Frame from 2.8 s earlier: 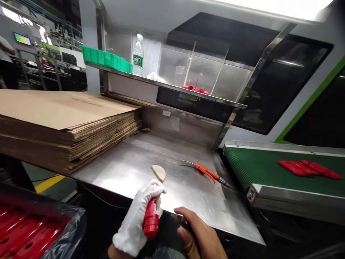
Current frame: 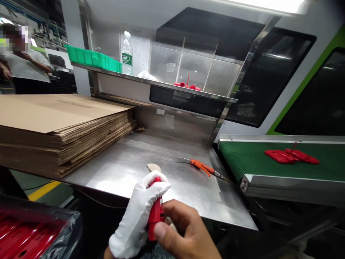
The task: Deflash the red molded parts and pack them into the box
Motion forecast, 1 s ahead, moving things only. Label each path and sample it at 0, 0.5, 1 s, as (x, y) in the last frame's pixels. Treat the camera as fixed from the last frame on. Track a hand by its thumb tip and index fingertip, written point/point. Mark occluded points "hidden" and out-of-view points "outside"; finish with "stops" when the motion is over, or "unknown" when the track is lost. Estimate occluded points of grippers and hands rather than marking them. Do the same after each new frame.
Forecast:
red molded plastic part: (155, 212) (153, 202) (142, 198)
slim metal deburring tool: hidden (168, 217) (182, 204)
left hand: (170, 182)/(163, 189) (156, 173)/(157, 173) (119, 183)/(149, 172)
right hand: (163, 224)/(160, 222) (148, 227)/(153, 213) (171, 199)/(171, 189)

